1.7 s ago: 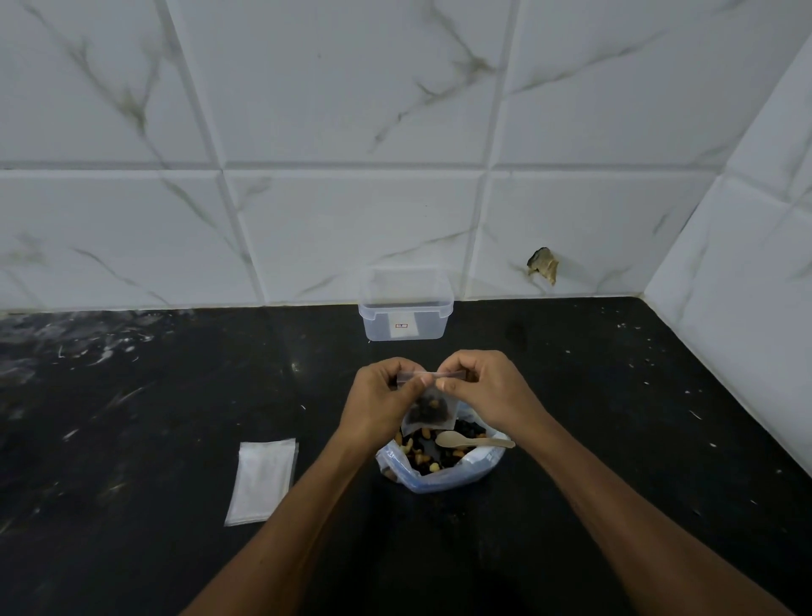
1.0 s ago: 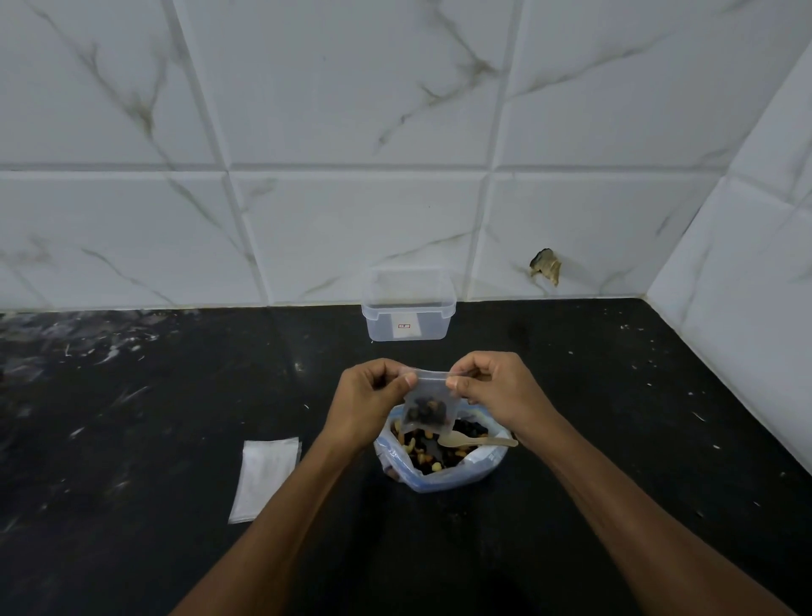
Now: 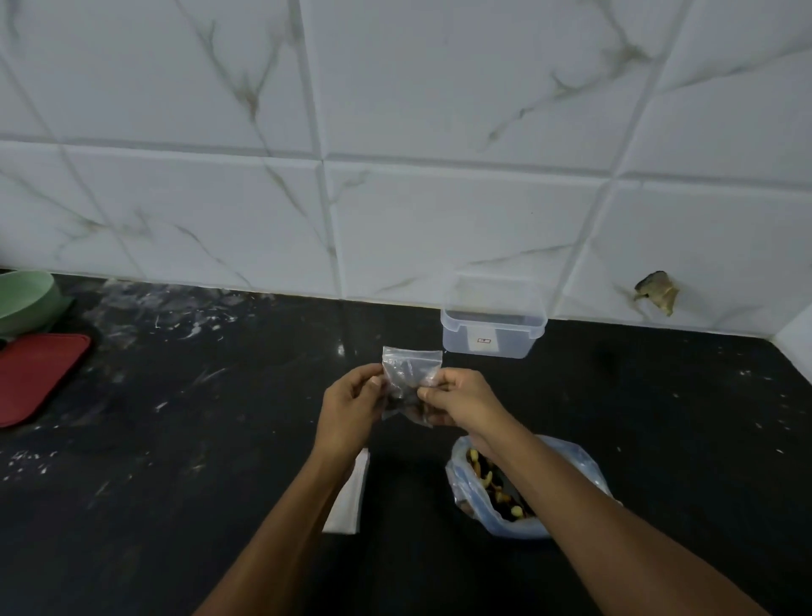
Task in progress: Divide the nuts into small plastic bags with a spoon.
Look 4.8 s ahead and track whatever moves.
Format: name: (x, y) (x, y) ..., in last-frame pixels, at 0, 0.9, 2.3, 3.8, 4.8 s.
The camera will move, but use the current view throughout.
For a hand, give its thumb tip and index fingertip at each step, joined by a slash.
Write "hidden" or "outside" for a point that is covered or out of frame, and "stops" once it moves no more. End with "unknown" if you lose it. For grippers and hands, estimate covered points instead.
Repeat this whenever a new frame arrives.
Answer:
small clear zip bag: (410, 384) (387, 384) (389, 390) stops
small clear zip bag: hidden hidden (340, 473) (562, 471) (509, 449)
small wooden spoon: (575, 496) (575, 496) (575, 496) (575, 496) (557, 489)
left hand: (377, 381)/(394, 368) (364, 386)/(374, 391) (327, 443)/(333, 465) (570, 486)/(545, 407) (542, 485)/(512, 419)
right hand: (422, 394)/(419, 392) (394, 386)/(398, 394) (351, 473)/(359, 474) (568, 443)/(582, 462) (581, 496)/(574, 471)

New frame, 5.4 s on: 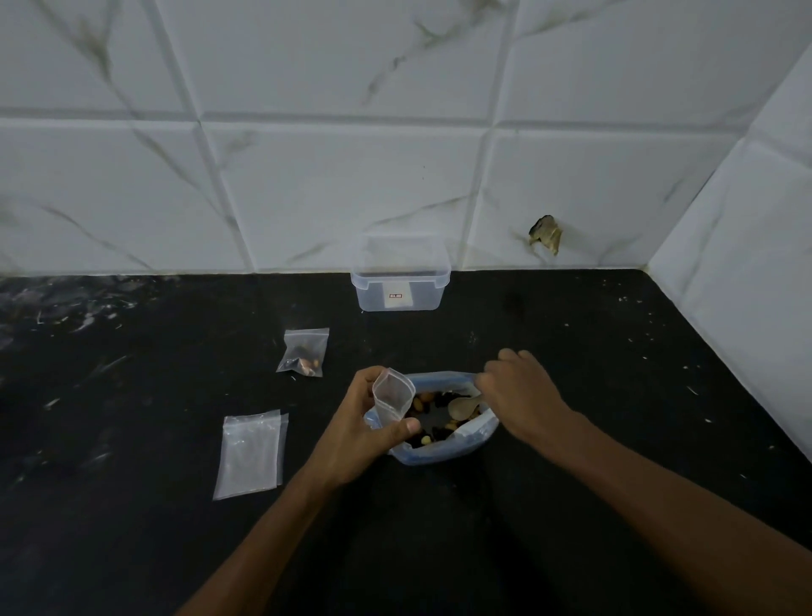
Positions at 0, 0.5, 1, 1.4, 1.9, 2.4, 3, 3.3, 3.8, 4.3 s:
small clear zip bag: (392, 399) (400, 403) (400, 385) (414, 367) (410, 362) (383, 381) (385, 384) (386, 385) (388, 386) (387, 376)
small wooden spoon: (472, 405) (448, 425) (472, 385) (463, 344) (435, 346) (448, 427) (461, 408) (467, 414) (445, 426) (467, 397)
left hand: (415, 423)/(397, 373) (421, 426)/(407, 379) (423, 409)/(400, 361) (445, 384)/(407, 339) (441, 372)/(404, 335) (411, 386)/(386, 355) (412, 392)/(388, 360) (415, 394)/(390, 359) (414, 397)/(392, 362) (415, 384)/(389, 351)
right hand: (484, 389)/(477, 379) (464, 423)/(457, 417) (492, 383)/(484, 383) (482, 337)/(477, 341) (469, 361)/(463, 362) (490, 448)/(472, 433) (497, 439)/(485, 425) (486, 414)/(479, 405) (463, 422)/(455, 422) (489, 396)/(481, 400)

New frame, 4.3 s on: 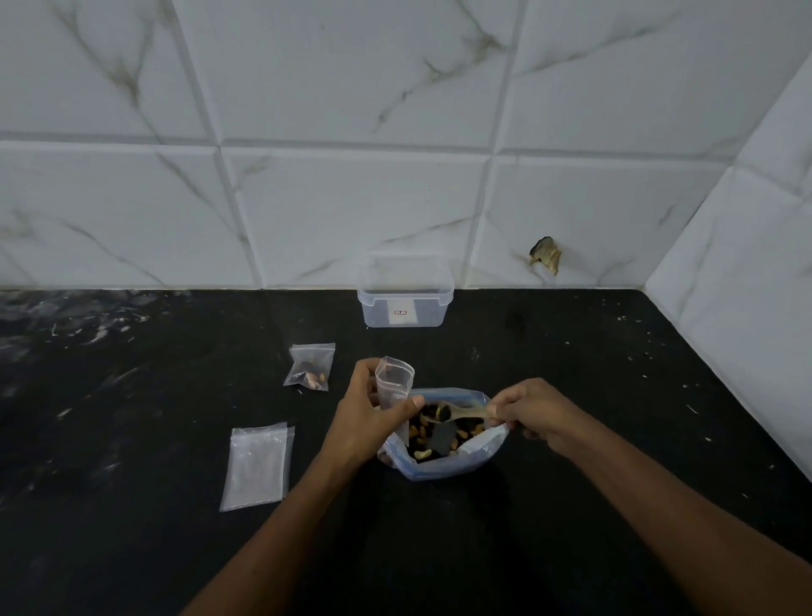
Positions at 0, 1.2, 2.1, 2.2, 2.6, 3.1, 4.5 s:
small clear zip bag: (393, 389) (395, 380) (395, 402) (394, 401) (395, 387) (416, 373) (394, 402)
small wooden spoon: (471, 411) (479, 360) (452, 439) (453, 435) (475, 379) (456, 354) (445, 433)
left hand: (421, 397)/(396, 365) (421, 391)/(395, 358) (419, 417)/(400, 381) (419, 414)/(398, 378) (421, 397)/(394, 365) (445, 379)/(413, 347) (421, 413)/(397, 379)
right hand: (492, 411)/(484, 414) (503, 355)/(494, 355) (477, 435)/(465, 435) (476, 429)/(467, 428) (508, 374)/(497, 380) (479, 342)/(471, 350) (459, 428)/(450, 434)

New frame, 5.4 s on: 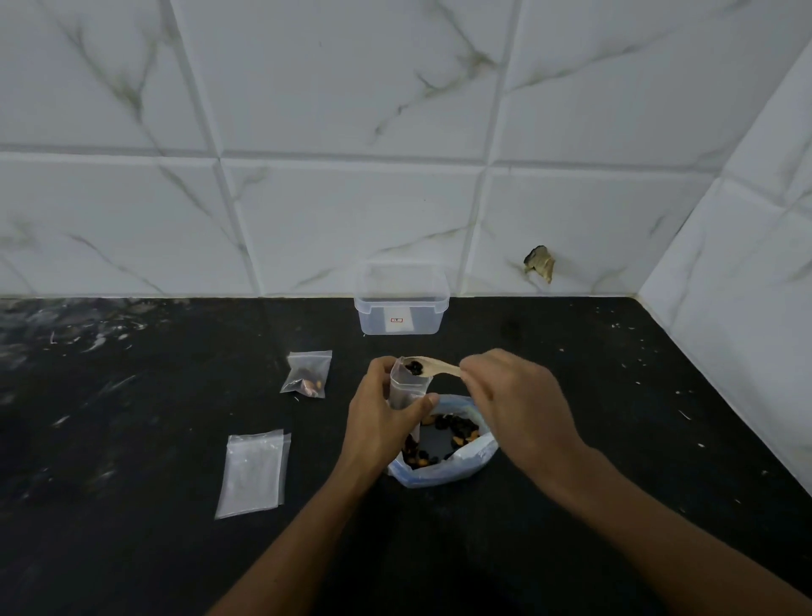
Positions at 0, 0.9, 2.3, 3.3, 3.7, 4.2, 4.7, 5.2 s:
small clear zip bag: (407, 387) (386, 405) (413, 386) (395, 385) (401, 383) (411, 378) (422, 391) (422, 394)
small wooden spoon: (444, 368) (459, 433) (456, 363) (466, 430) (451, 433) (459, 435) stops
left hand: (435, 395)/(408, 363) (416, 412)/(395, 384) (439, 394)/(415, 364) (422, 395)/(389, 360) (430, 397)/(392, 356) (431, 397)/(402, 346) (402, 371)/(410, 375) (412, 374)/(418, 373)
right hand: (467, 378)/(462, 383) (472, 434)/(470, 436) (482, 359)/(473, 366) (483, 428)/(479, 431) (458, 415)/(460, 402) (432, 368)/(426, 366) (443, 361)/(436, 362) (430, 375)/(425, 375)

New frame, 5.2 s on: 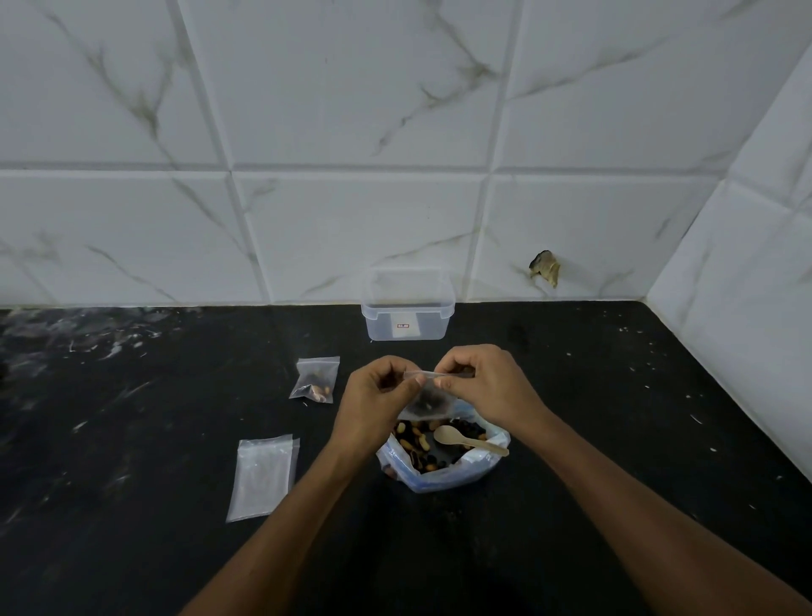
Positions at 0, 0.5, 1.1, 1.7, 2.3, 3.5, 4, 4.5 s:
small clear zip bag: (428, 398) (432, 399) (428, 397) (430, 393) (407, 400) (311, 383) stops
left hand: (417, 378)/(423, 377) (426, 376)/(428, 373) (428, 376)/(428, 371) (404, 369)/(411, 371) (378, 377)/(388, 384) (285, 398)/(299, 393) (293, 395)/(306, 391) (235, 433)/(244, 415)
right hand: (435, 379)/(430, 379) (436, 377)/(430, 378) (444, 376)/(440, 379) (454, 371)/(450, 371) (420, 403)/(416, 388) (325, 398)/(320, 401) (325, 391)/(328, 391) (305, 443)/(305, 446)

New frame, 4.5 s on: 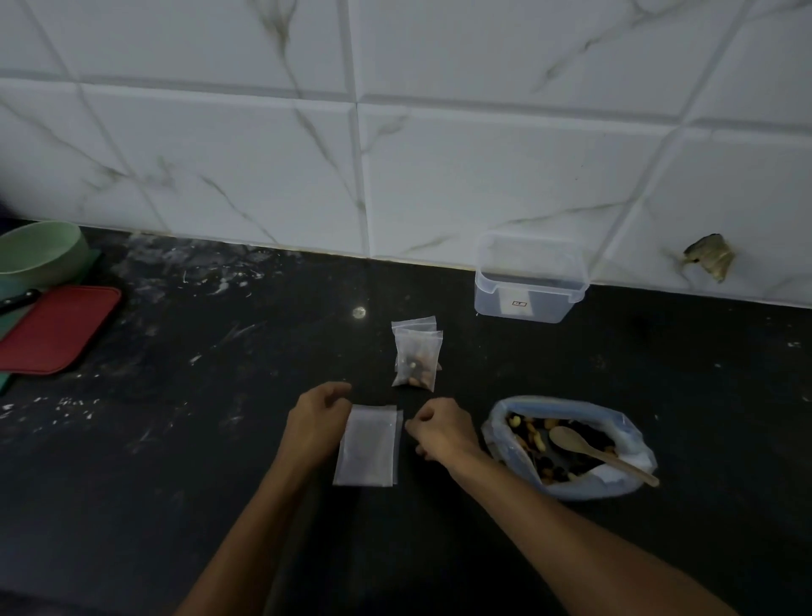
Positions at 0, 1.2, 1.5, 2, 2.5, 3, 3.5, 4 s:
small clear zip bag: (367, 446) (409, 429) (476, 411) (583, 431) (601, 444) (588, 426) (546, 430) (543, 432)
small wooden spoon: (600, 455) (600, 455) (600, 455) (600, 455) (600, 455) (600, 455) (592, 448) (571, 455)
left hand: (345, 399)/(351, 379) (391, 381)/(402, 409) (464, 400)/(474, 410) (578, 438)/(580, 454) (622, 482)/(593, 388) (613, 463)/(605, 398) (582, 471)/(557, 401) (577, 474)/(558, 411)
right hand: (411, 419)/(412, 423) (423, 443)/(422, 446) (486, 452)/(489, 457) (591, 422)/(583, 436) (611, 427)/(625, 449) (618, 396)/(631, 426) (621, 464)/(617, 447) (589, 459)/(581, 460)

